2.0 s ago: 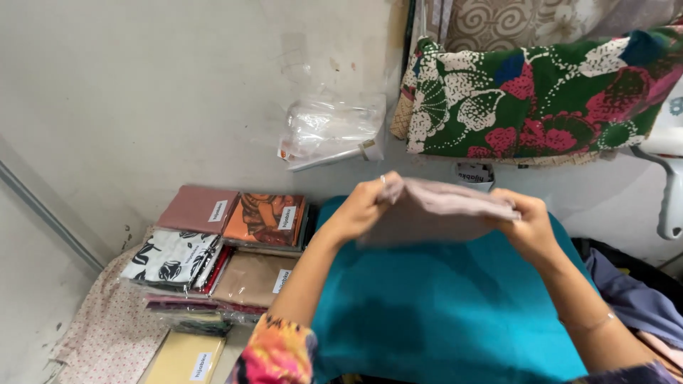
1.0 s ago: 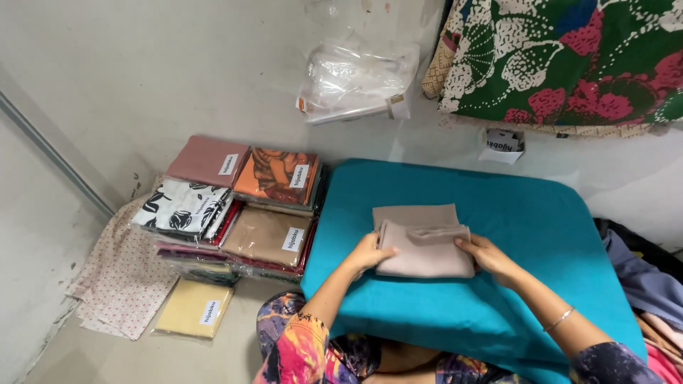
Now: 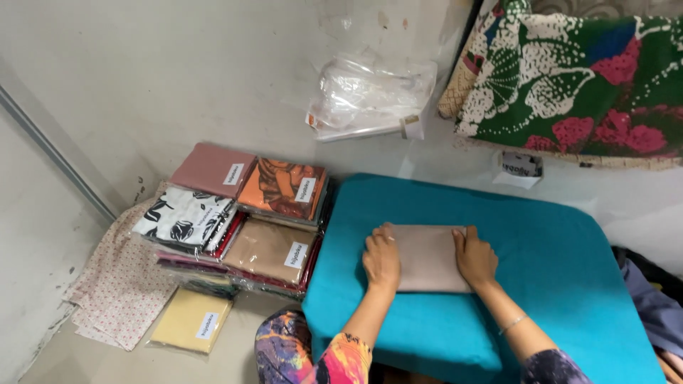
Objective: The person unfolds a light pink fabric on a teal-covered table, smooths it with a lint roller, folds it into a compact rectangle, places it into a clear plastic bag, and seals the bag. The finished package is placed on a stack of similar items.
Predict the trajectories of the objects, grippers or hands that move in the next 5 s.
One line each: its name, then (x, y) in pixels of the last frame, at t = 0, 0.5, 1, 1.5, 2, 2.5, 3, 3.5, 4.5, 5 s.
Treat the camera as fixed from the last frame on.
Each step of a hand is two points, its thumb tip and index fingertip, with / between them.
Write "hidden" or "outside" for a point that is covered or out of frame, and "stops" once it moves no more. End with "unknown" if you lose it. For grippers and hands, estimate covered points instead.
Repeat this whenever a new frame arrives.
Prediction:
light pink fabric: (429, 258) (432, 263) (546, 312) (555, 318) (554, 318) (564, 339) stops
clear plastic bag: hidden hidden hidden hidden hidden hidden hidden (385, 92) outside (477, 55)
clear plastic bag: hidden hidden hidden hidden (367, 89) (367, 100) (322, 126) stops
left hand: (390, 237)/(389, 231) (411, 242)/(402, 228) (495, 266)/(488, 261) (400, 150)/(405, 129) (326, 62)/(328, 68) (360, 155)/(343, 113) (391, 318)/(407, 297) (362, 326)/(378, 322) (371, 344)/(384, 328) (375, 313)/(357, 245)
right hand: (454, 232)/(462, 240) (454, 241)/(463, 224) (585, 278)/(585, 268) (601, 307)/(621, 310) (601, 310)/(618, 313) (597, 241)/(622, 217) (395, 91)/(403, 70) (405, 79)/(405, 81) outside (468, 106)/(489, 102)

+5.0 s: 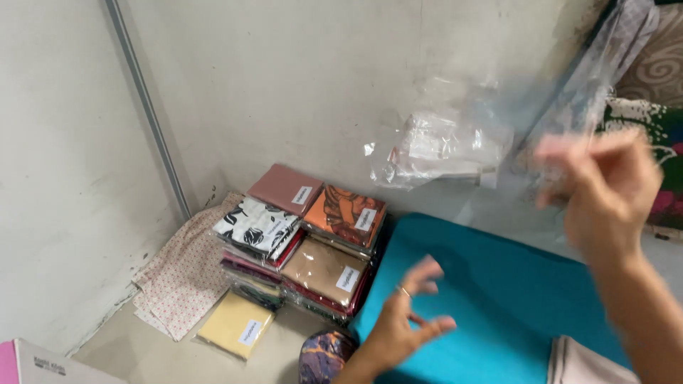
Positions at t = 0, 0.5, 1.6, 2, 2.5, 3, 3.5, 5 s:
light pink fabric: (585, 365) (585, 365) (585, 365) (585, 365) (585, 365) outside outside outside
clear plastic bag: (560, 117) (455, 320) (431, 305) (430, 305) (439, 304) (436, 286) (436, 292) (440, 286)
left hand: (451, 327)/(433, 265) (467, 339)/(446, 336) (488, 357)/(477, 331) (459, 355)/(458, 350) (460, 331)/(464, 325) (515, 363)/(504, 334) (564, 375)/(577, 332) (494, 346)/(494, 330)
right hand: (564, 156)/(586, 155) (511, 335)/(529, 301) (496, 341)/(496, 328) (499, 351)/(491, 337) (521, 355)/(521, 339) (633, 383)/(651, 360) outside outside

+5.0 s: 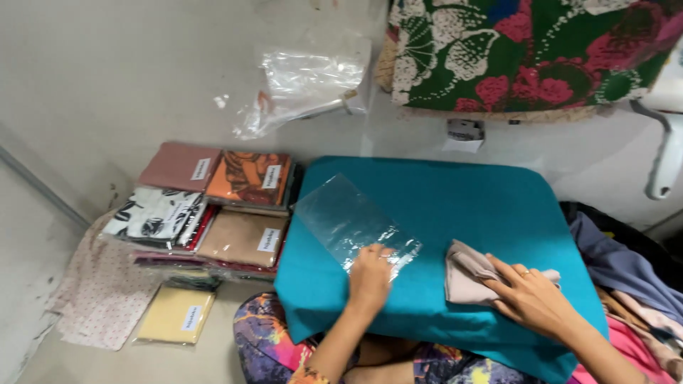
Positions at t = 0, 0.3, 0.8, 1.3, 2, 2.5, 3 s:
light pink fabric: (491, 279) (507, 269) (449, 299) (432, 299) (423, 291) (412, 289) (400, 287)
clear plastic bag: (355, 227) (363, 234) (367, 234) (370, 230) (370, 233) (368, 228) (371, 240)
left hand: (395, 268)/(394, 254) (374, 266)/(373, 263) (375, 276)/(386, 266) (376, 279)/(384, 262) (390, 282)/(397, 260) (369, 254)/(355, 251) (382, 256)/(382, 255)
right hand: (496, 299)/(486, 276) (518, 270)/(508, 259) (455, 284)/(443, 281) (428, 287)/(436, 293) (421, 285)/(424, 285) (411, 279)/(409, 277) (404, 267)/(402, 255)

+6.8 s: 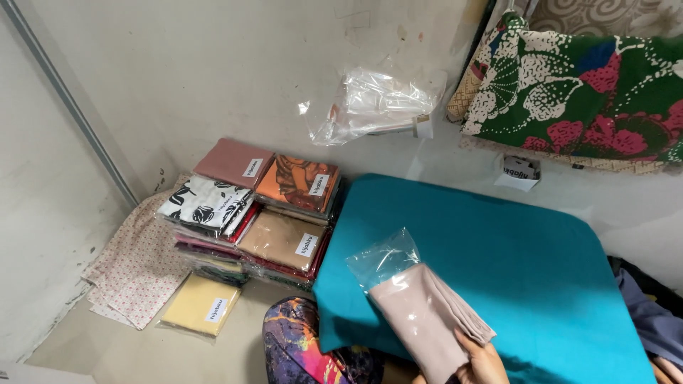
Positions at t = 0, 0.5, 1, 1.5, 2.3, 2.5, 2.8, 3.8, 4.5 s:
light pink fabric: (430, 321) (431, 320) (432, 323) (435, 319) (483, 291) (481, 291) (482, 295) (469, 287) (445, 255)
clear plastic bag: (414, 304) (415, 303) (419, 308) (419, 305) (481, 281) (479, 285) (480, 290) (467, 285) (448, 274)
right hand: (461, 332)/(458, 326) (465, 330)/(462, 326) (474, 347)/(471, 328) (481, 345)/(478, 326) (491, 358)/(480, 345) (474, 361)/(474, 339) (473, 351)/(474, 329) (464, 332)/(462, 295) (435, 293)/(441, 260)

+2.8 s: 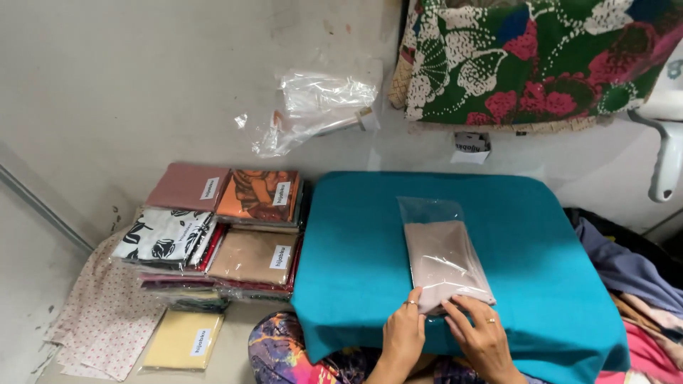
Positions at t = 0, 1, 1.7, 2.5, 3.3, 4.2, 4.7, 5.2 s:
light pink fabric: (447, 266) (435, 261) (408, 235) (415, 240) (417, 233) (379, 299) (373, 259) (367, 261)
clear plastic bag: (444, 261) (433, 259) (413, 253) (422, 256) (425, 253) (383, 273) (393, 261) (387, 264)
left hand: (418, 318)/(416, 287) (423, 319)/(414, 287) (416, 315)/(400, 277) (425, 237)/(422, 213) (415, 316)/(428, 297) (345, 194)/(349, 200) (415, 237)/(405, 216) (424, 277)/(413, 244)
right hand: (450, 321)/(446, 299) (442, 303)/(432, 269) (408, 273)/(407, 240) (431, 281)/(436, 255) (470, 328)/(463, 298) (447, 233)/(437, 219) (483, 288)/(474, 284) (477, 180)/(475, 172)

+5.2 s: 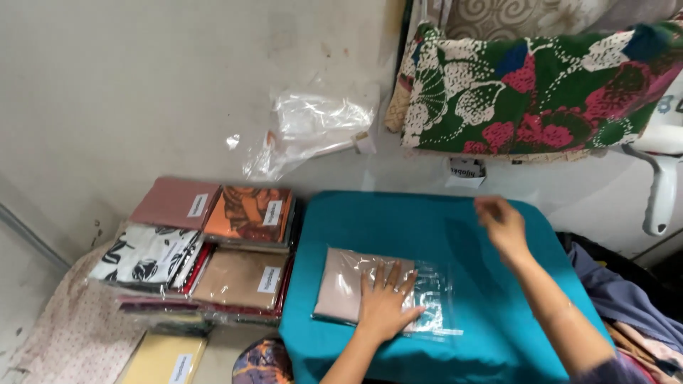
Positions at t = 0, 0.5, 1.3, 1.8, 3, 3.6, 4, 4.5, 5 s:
light pink fabric: (363, 288) (363, 292) (365, 297) (369, 290) (385, 306) (378, 306) (384, 310) (375, 304) (377, 308)
clear plastic bag: (384, 292) (385, 301) (386, 308) (386, 298) (398, 316) stops
white brand label card: hidden hidden hidden (499, 304) (411, 316) (406, 315) (405, 318) (389, 307) (390, 311)
left hand: (423, 309)/(412, 273) (417, 323)/(415, 287) (433, 330)/(422, 283) (451, 355)/(457, 346) (474, 382)/(477, 349) outside/(469, 347) outside/(477, 351) outside/(473, 350) (465, 383)/(469, 345)
right hand: (480, 211)/(478, 203) (468, 176)/(469, 161) (484, 180)/(479, 171) (503, 302)/(498, 291) (428, 333)/(415, 311) (431, 341)/(414, 318) (430, 343)/(412, 324) (406, 310)/(397, 303) (397, 317)/(397, 292)

